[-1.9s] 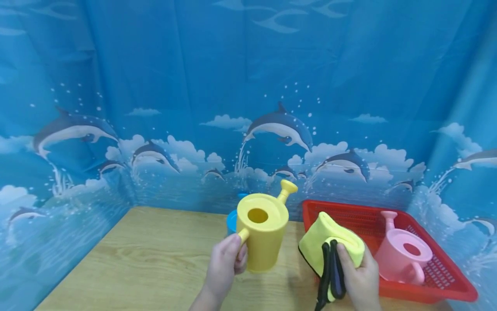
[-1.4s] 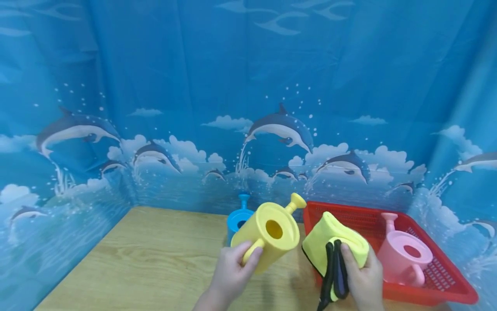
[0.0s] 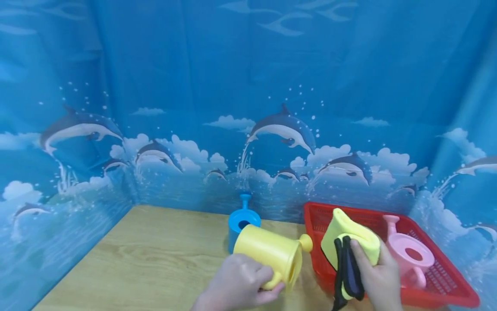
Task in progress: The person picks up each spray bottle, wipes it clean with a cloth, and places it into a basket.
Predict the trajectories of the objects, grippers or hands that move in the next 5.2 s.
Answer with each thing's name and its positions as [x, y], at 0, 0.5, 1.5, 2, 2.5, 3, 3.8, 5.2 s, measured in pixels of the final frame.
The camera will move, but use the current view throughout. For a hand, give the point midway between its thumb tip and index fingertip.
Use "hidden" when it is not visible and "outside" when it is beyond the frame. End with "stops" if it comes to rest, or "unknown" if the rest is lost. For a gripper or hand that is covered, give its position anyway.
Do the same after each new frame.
yellow watering can: [269, 253] [258, 250] [248, 256] [283, 297] [254, 253] [244, 251] [263, 272] [267, 276]
yellow and black cloth: [348, 246] [289, 256] [268, 253] [257, 249] [284, 260] [272, 257] [274, 259] [266, 253]
left hand: [272, 289] [278, 296] [282, 301] [276, 297] [267, 288] [267, 294] [259, 289] [256, 292]
right hand: [352, 238] [281, 250] [257, 248] [247, 245] [271, 259] [259, 255] [258, 253] [250, 247]

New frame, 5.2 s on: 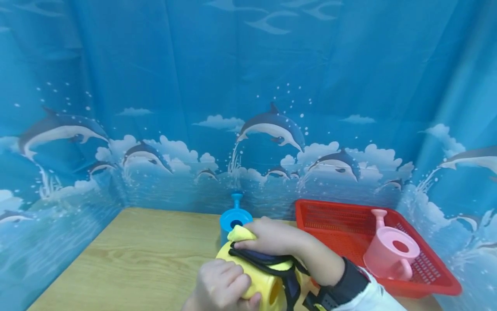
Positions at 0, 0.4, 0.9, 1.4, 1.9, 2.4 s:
yellow watering can: [256, 276] [248, 270] [246, 268] [249, 272] [247, 270] [242, 267]
yellow and black cloth: [256, 252] [271, 261] [282, 263] [261, 249] [263, 248] [288, 261]
left hand: [246, 293] [241, 289] [241, 296] [244, 298] [236, 288] [228, 287]
right hand: [241, 247] [255, 257] [267, 260] [244, 247] [247, 243] [269, 254]

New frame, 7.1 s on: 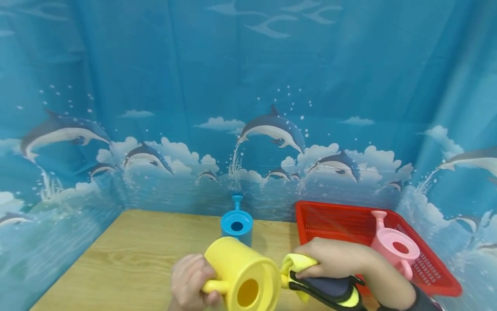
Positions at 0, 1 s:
yellow and black cloth: [312, 278] [335, 272]
right hand: [293, 276] [333, 267]

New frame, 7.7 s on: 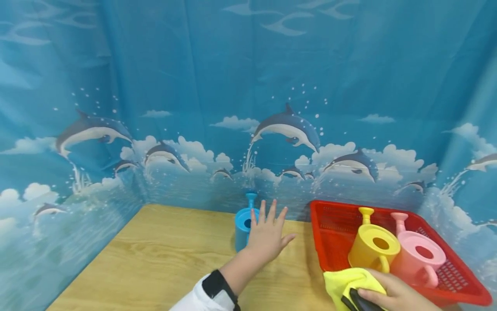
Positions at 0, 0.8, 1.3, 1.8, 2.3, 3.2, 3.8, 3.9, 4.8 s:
blue watering can: [244, 230] [244, 230] [244, 230] [244, 230] [249, 231] [248, 232] [259, 235] [261, 236] [283, 258]
yellow and black cloth: [349, 289] [345, 289] [344, 290] [345, 289] [344, 288] [349, 277] [349, 273] [349, 272] [341, 265]
left hand: [290, 221] [236, 237] [241, 247] [249, 245] [248, 245] [239, 235] [245, 236] [246, 237] [258, 249]

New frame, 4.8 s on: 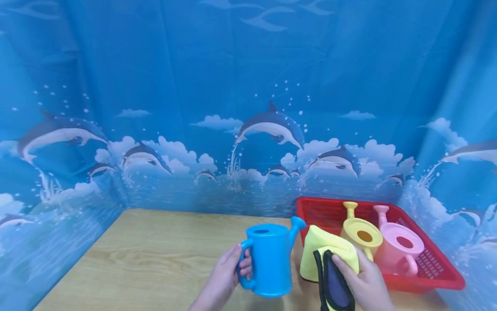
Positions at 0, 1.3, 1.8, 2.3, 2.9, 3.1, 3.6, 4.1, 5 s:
blue watering can: [270, 259] [261, 260] [260, 247] [254, 245] [251, 257] [253, 260] [243, 251] [241, 243] [246, 254]
yellow and black cloth: [328, 261] [292, 265] [284, 266] [278, 269] [277, 253] [274, 243] [268, 251] [266, 264] [269, 246]
left hand: [245, 250] [253, 262] [239, 255] [226, 249] [235, 257] [237, 258] [223, 252] [211, 248] [224, 254]
right hand: [335, 251] [269, 285] [262, 295] [257, 302] [257, 266] [260, 249] [253, 261] [252, 294] [257, 254]

